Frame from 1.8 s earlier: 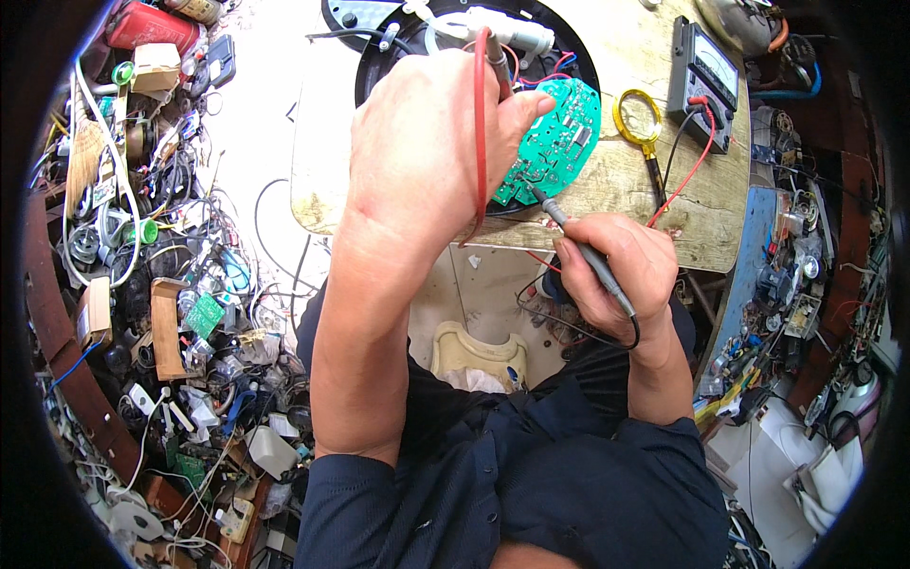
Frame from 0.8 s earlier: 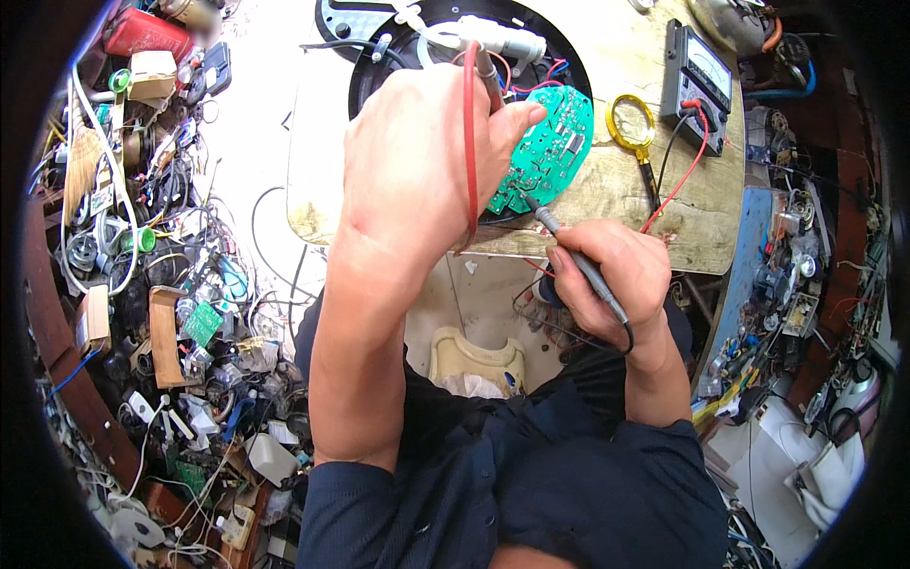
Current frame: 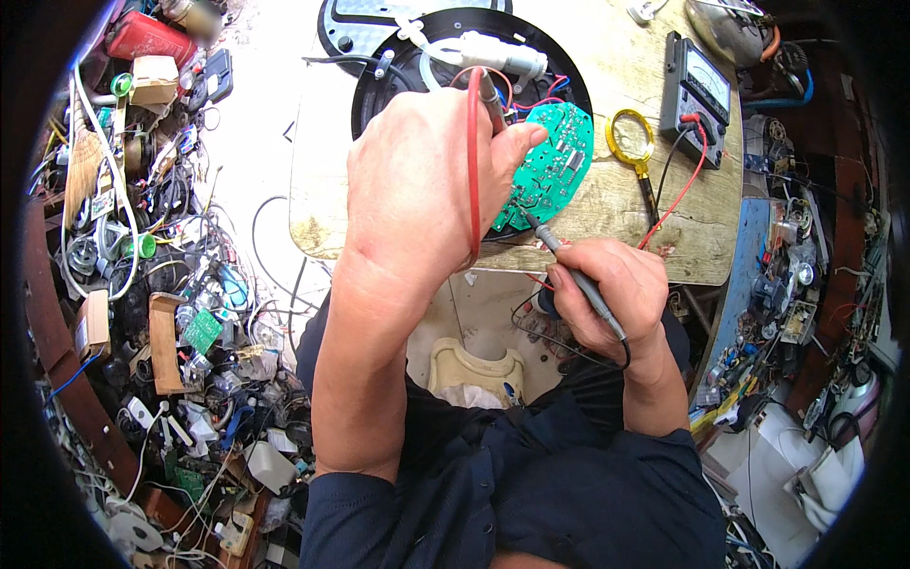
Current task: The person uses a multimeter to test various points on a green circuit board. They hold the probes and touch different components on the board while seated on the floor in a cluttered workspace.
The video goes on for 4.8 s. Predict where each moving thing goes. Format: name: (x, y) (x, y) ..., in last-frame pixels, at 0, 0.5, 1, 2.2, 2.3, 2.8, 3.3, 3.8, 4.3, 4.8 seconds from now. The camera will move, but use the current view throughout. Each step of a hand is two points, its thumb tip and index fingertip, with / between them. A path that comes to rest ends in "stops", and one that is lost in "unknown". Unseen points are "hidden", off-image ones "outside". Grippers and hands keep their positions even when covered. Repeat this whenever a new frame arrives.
grey test probe with black lead: (577, 273) (576, 274) (576, 275) (595, 258) (595, 258) (592, 256) (589, 260) (587, 258) (584, 254) (593, 248)
left hand: (530, 131)/(486, 143) (529, 131)/(483, 142) (528, 128)/(485, 140) (524, 125)/(481, 137) (523, 125)/(479, 138) (525, 126)/(477, 141) (527, 131)/(470, 152) (527, 131)/(470, 154) (525, 130)/(471, 151) (522, 125)/(473, 137)
right hand: (555, 268)/(566, 255) (555, 267)/(567, 257) (555, 266)/(566, 256) (570, 249)/(581, 233) (570, 249)/(580, 232) (567, 246)/(577, 232) (566, 251)/(571, 236) (563, 248)/(568, 231) (559, 244)/(565, 227) (567, 242)/(573, 225)

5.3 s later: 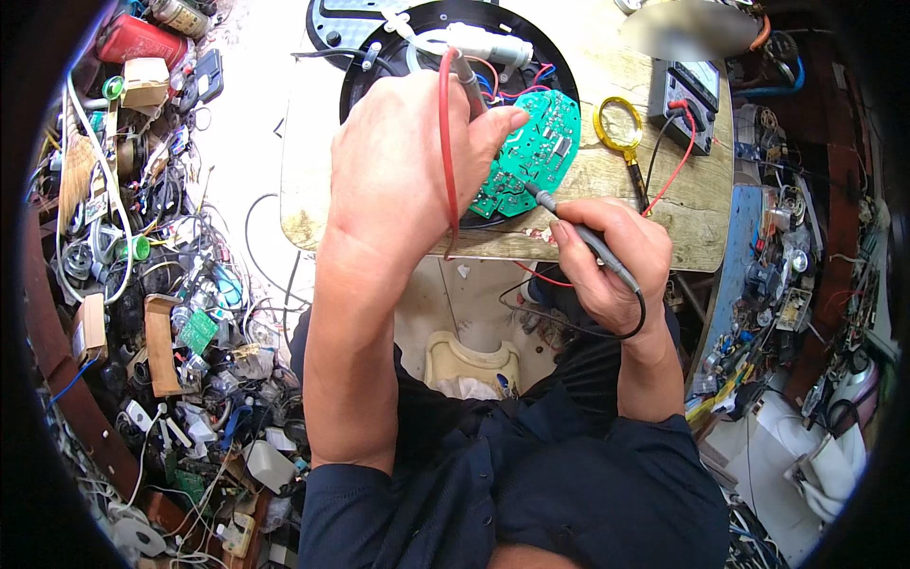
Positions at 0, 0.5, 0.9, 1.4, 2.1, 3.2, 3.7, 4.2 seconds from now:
grey test probe with red lead: (469, 84) (471, 83) (479, 88) (456, 89) (465, 87) (475, 68) stops
grey test probe with black lead: (586, 235) (587, 234) (585, 234) (578, 240) (575, 244) (579, 262) stops
right hand: (560, 226)/(565, 209) (561, 230)/(567, 211) (560, 229)/(565, 212) (552, 232)/(559, 216) (549, 232)/(556, 215) (549, 250)/(562, 241) stops

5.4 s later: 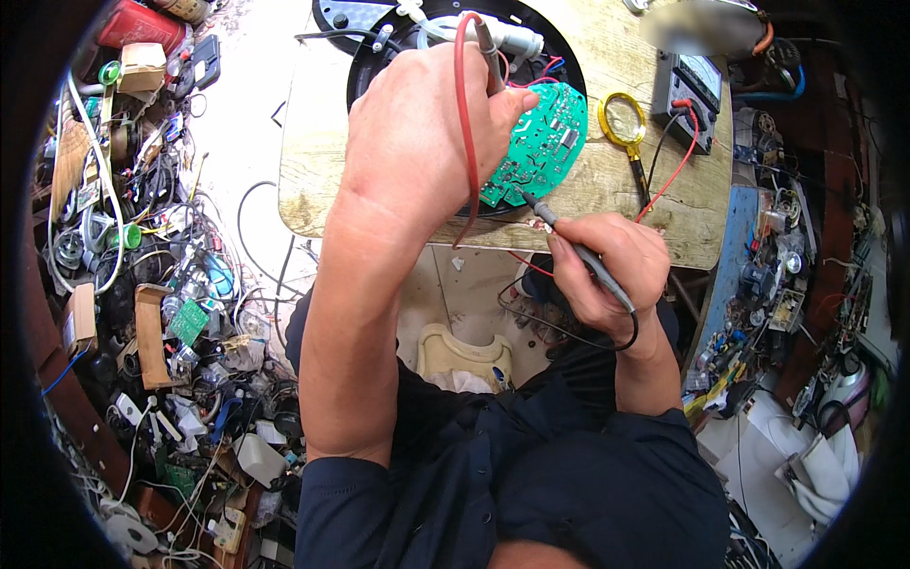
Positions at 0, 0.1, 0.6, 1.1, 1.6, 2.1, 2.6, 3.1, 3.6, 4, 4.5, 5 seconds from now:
grey test probe with red lead: (489, 54) (490, 54) (489, 55) (487, 57) (487, 57) (487, 57) (480, 70) (482, 63) (487, 57) stops
grey test probe with black lead: (582, 250) (580, 251) (588, 251) (603, 248) (600, 242) (598, 242) (590, 249) (593, 246) (594, 247) (595, 246) hidden hidden
right hand: (557, 239)/(565, 228) (556, 239)/(564, 227) (562, 236)/(571, 227) (574, 233)/(585, 227) (572, 227)/(586, 219) (570, 228)/(581, 222) stops

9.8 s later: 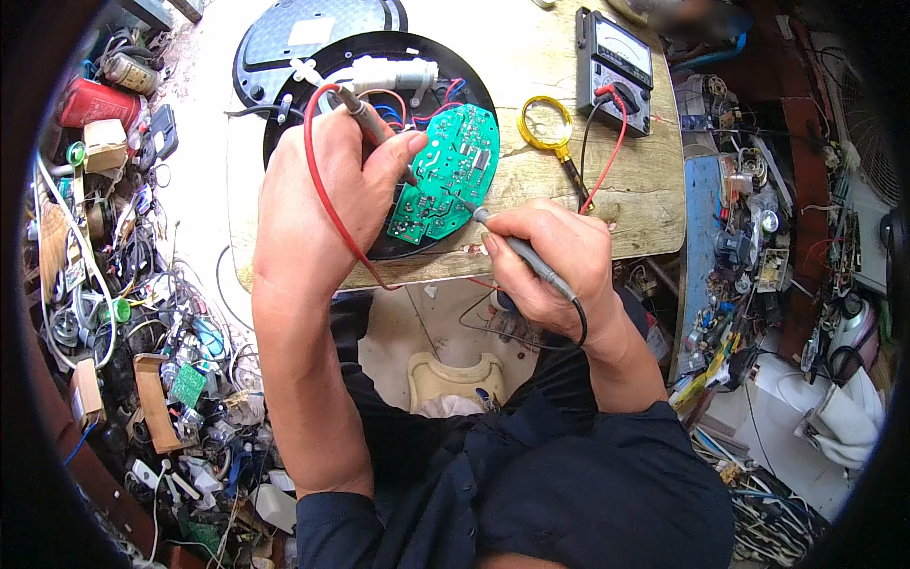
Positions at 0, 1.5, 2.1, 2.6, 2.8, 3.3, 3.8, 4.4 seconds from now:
grey test probe with red lead: (370, 122) (371, 112) (367, 121) (379, 114) (375, 120) (356, 128) (356, 130) (351, 134)
left hand: (412, 139)/(380, 157) (422, 120)/(397, 155) (392, 98)/(380, 152) (411, 89)/(386, 144) (399, 84)/(383, 142) (380, 101)/(376, 135) (384, 95)/(372, 153) (378, 94)/(362, 178)

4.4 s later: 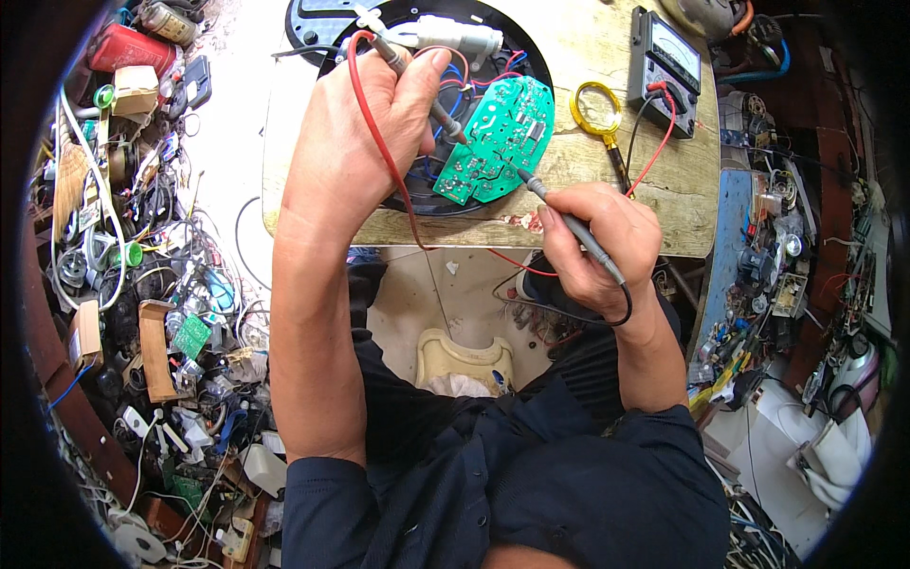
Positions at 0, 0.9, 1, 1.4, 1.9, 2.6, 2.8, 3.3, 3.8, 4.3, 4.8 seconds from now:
grey test probe with black lead: (574, 225) (575, 225) (575, 225) (560, 237) (570, 225) (714, 118) (688, 105) (679, 107) (676, 104) (757, 180) (573, 240)
left hand: (448, 47)/(418, 129) (450, 48)/(420, 121) (450, 46)/(421, 120) (448, 48)/(422, 117) (444, 49)/(418, 117) (438, 56)/(412, 116) (432, 53)/(409, 114) (421, 52)/(402, 110) (420, 53)/(401, 106) (436, 55)/(411, 111) (465, 51)/(432, 109)
right hand: (548, 212)/(556, 203) (549, 210)/(556, 201) (548, 211)/(555, 202) (540, 220)/(542, 208) (541, 210)/(550, 200) (681, 112)/(693, 96) (676, 107)/(679, 88) (676, 105)/(668, 92) (677, 103)/(665, 92) (731, 144)/(743, 108) (557, 239)/(567, 215)

